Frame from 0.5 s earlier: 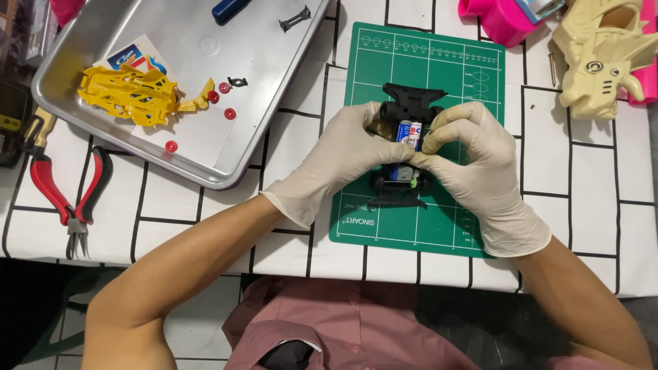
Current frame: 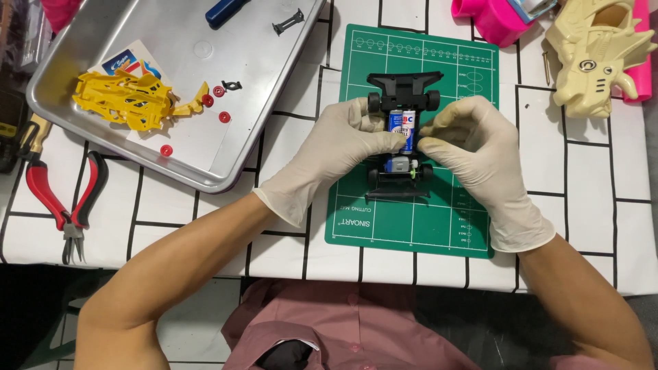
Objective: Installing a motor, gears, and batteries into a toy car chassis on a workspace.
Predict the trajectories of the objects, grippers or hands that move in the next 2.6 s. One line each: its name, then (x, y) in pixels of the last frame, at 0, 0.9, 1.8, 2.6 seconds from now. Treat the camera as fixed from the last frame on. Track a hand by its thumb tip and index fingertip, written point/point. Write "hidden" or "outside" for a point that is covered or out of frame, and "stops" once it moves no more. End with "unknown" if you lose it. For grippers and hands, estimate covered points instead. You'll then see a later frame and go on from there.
black toy car chassis with batteries: (402, 136) (409, 146) (414, 153) (413, 152)
left hand: (416, 147)/(403, 114) (419, 165)/(397, 144) (428, 171)/(418, 151) (428, 172)/(419, 149)
right hand: (415, 141)/(439, 120) (451, 129)/(456, 82) (432, 139)/(436, 98) (433, 141)/(436, 100)

